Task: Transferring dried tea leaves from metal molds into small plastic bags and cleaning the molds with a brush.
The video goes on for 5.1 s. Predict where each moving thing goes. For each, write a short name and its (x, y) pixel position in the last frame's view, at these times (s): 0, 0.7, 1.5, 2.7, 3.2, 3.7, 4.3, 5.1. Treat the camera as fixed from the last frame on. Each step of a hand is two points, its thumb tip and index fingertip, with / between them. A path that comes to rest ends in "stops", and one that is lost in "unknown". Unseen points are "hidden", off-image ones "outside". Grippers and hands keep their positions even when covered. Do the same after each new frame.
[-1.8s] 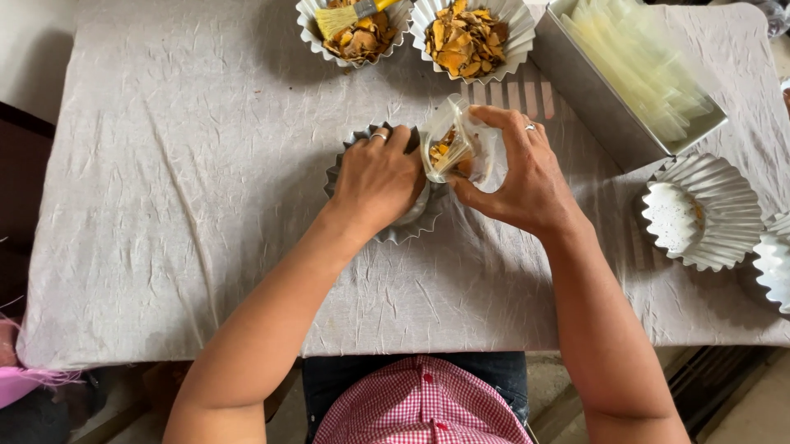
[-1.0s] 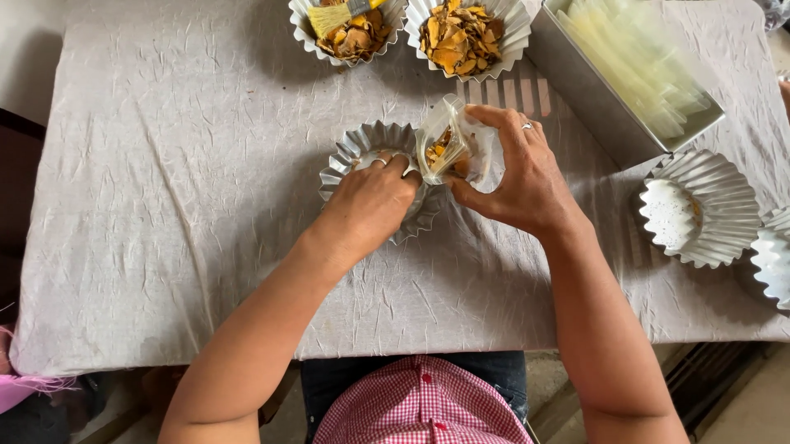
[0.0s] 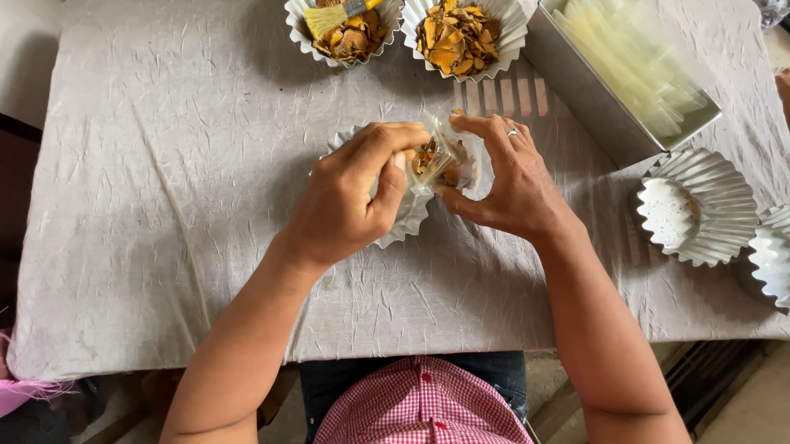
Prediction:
small clear plastic bag of dried slices: (444, 158) (456, 140) (455, 142) (452, 145) (451, 144) (440, 161) (460, 166) (459, 176)
left hand: (402, 147)/(431, 140) (382, 175)/(399, 177) (378, 181)/(399, 184) (386, 171)/(400, 175) (377, 187)/(390, 185) (412, 148)/(408, 147) (441, 187)/(448, 173) (442, 178)/(435, 181)
right hand: (446, 194)/(455, 125) (458, 181)/(475, 112) (457, 182)/(475, 113) (453, 183)/(469, 115) (453, 184)/(468, 116) (442, 193)/(454, 126) (469, 143)/(458, 152) (449, 168)/(451, 170)

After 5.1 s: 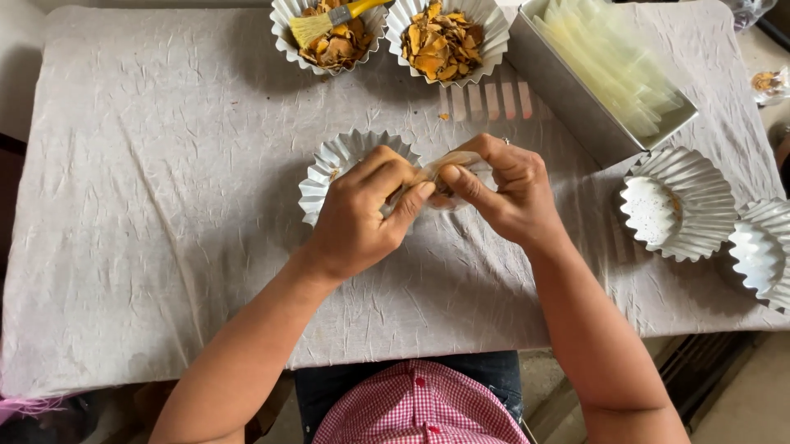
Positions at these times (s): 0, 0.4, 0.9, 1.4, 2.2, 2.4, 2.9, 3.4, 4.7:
small clear plastic bag of dried slices: (444, 180) (453, 184) (757, 155) (651, 195) stops
fluted metal mold: (358, 187) (358, 187) (358, 187) (357, 191) (171, 93) (176, 91) (174, 91) (181, 77) (432, 147)
fluted metal mold full of dried slices: (447, 37) (447, 37) (447, 37) (447, 37) (447, 37) (439, 31) (425, 113) (337, 140) (315, 160)
left hand: (427, 183)/(421, 185) (438, 187)/(411, 201) (280, 96)/(291, 109) (331, 126)/(312, 140) (131, 128)/(118, 114) (142, 105)/(119, 110) (145, 105)/(127, 112) (141, 114)/(149, 117) (385, 179)/(373, 157)
right hand: (434, 173)/(436, 175) (457, 175)/(459, 171) (787, 127)/(785, 120) (754, 129)/(756, 113) (462, 107)/(470, 76) (427, 103)/(438, 71) (437, 179)/(433, 169) (393, 237)/(370, 193) (481, 129)/(493, 114)

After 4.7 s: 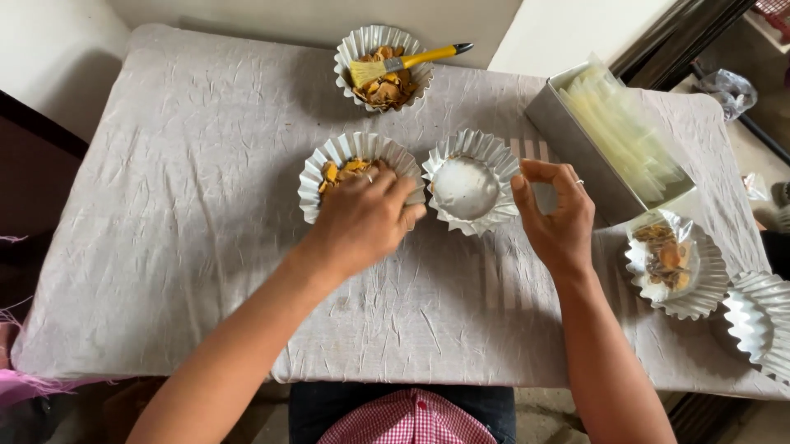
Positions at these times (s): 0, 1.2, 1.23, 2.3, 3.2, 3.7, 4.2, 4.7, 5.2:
yellow-handled brush: (407, 60) (255, 97) (256, 98) (290, 144) (280, 130) (287, 128) (300, 156) (274, 129) (293, 129)
left hand: (422, 208)/(411, 187) (298, 118)/(274, 120) (297, 121)/(274, 122) (330, 151)/(314, 139) (321, 136)/(304, 126) (325, 139)/(309, 130) (340, 152)/(329, 144) (313, 131)/(296, 121) (325, 142)/(312, 134)
right hand: (511, 175)/(523, 164) (383, 203)/(380, 189) (370, 203)/(368, 187) (394, 172)/(399, 158) (401, 183)/(393, 166) (376, 198)/(376, 195) (403, 171)/(403, 168) (368, 200)/(370, 197) (379, 189)/(375, 176)

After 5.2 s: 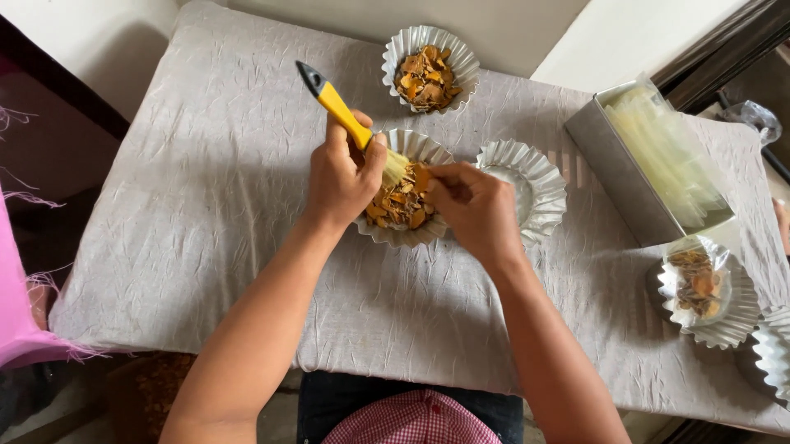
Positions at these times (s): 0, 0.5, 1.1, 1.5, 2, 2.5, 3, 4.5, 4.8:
yellow-handled brush: (349, 121) (330, 122) (348, 122) (369, 156) (354, 128) (358, 124) (367, 166) (335, 131) (309, 122)
left hand: (378, 137)/(365, 127) (377, 132)/(364, 121) (382, 135)/(368, 125) (410, 162)/(401, 148) (385, 139)/(374, 130) (384, 146)/(373, 140) (412, 165)/(403, 161) (375, 128)/(367, 127) (351, 117)/(344, 117)
right hand: (426, 189)/(423, 174) (478, 183)/(477, 168) (412, 199)/(412, 189) (432, 172)/(436, 153) (469, 188)/(473, 169) (435, 202)/(438, 198) (440, 179)/(437, 185) (478, 186)/(487, 183) (392, 193)/(395, 185)

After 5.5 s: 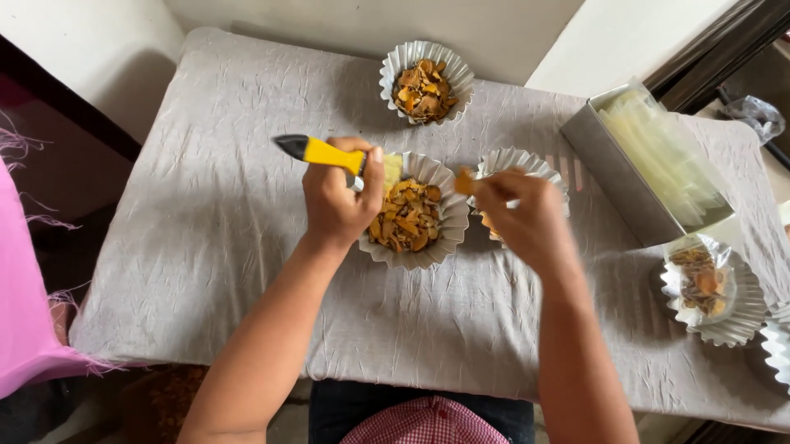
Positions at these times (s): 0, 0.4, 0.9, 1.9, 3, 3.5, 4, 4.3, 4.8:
yellow-handled brush: (338, 157) (324, 144) (317, 150) (349, 154) (334, 148) (351, 155) (347, 153) (323, 152) (345, 150)
left hand: (381, 153)/(379, 153) (365, 138)/(360, 140) (366, 144)/(361, 145) (387, 152)/(381, 156) (376, 143)/(370, 146) (386, 159)/(382, 162) (383, 150)/(378, 154) (378, 151)/(375, 152) (386, 155)/(380, 157)
right hand: (471, 191)/(471, 194) (423, 206)/(428, 203) (403, 206)/(405, 194) (430, 197)/(435, 201) (407, 222)/(409, 218) (447, 180)/(449, 175) (410, 209)/(412, 201) (419, 186)/(417, 170) (483, 202)/(485, 188)

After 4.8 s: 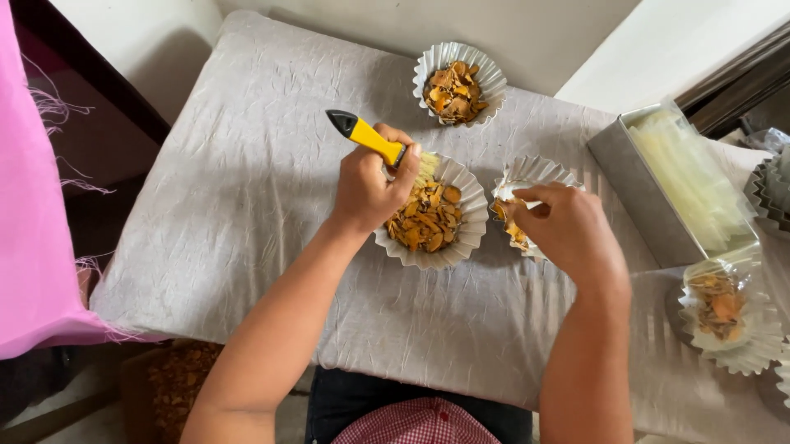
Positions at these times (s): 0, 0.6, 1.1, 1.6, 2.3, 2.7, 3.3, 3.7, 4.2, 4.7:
yellow-handled brush: (379, 143) (366, 154) (373, 147) (384, 141) (388, 160) (379, 149) (382, 159) (377, 147) (370, 141) (395, 166)
left hand: (420, 152)/(412, 154) (422, 157)/(416, 159) (413, 147)/(406, 149) (417, 150)/(410, 151) (433, 160)/(424, 158) (419, 149)/(412, 150) (430, 162)/(422, 159) (416, 154)/(411, 153) (412, 143)/(405, 145) (433, 161)/(424, 161)
right hand: (509, 208)/(511, 193) (438, 210)/(439, 203) (518, 212)/(523, 211) (447, 207)/(451, 203) (466, 177)/(460, 176) (524, 207)/(528, 205) (447, 193)/(443, 193) (539, 211)/(541, 231) (430, 199)/(423, 195) (467, 184)/(462, 186)

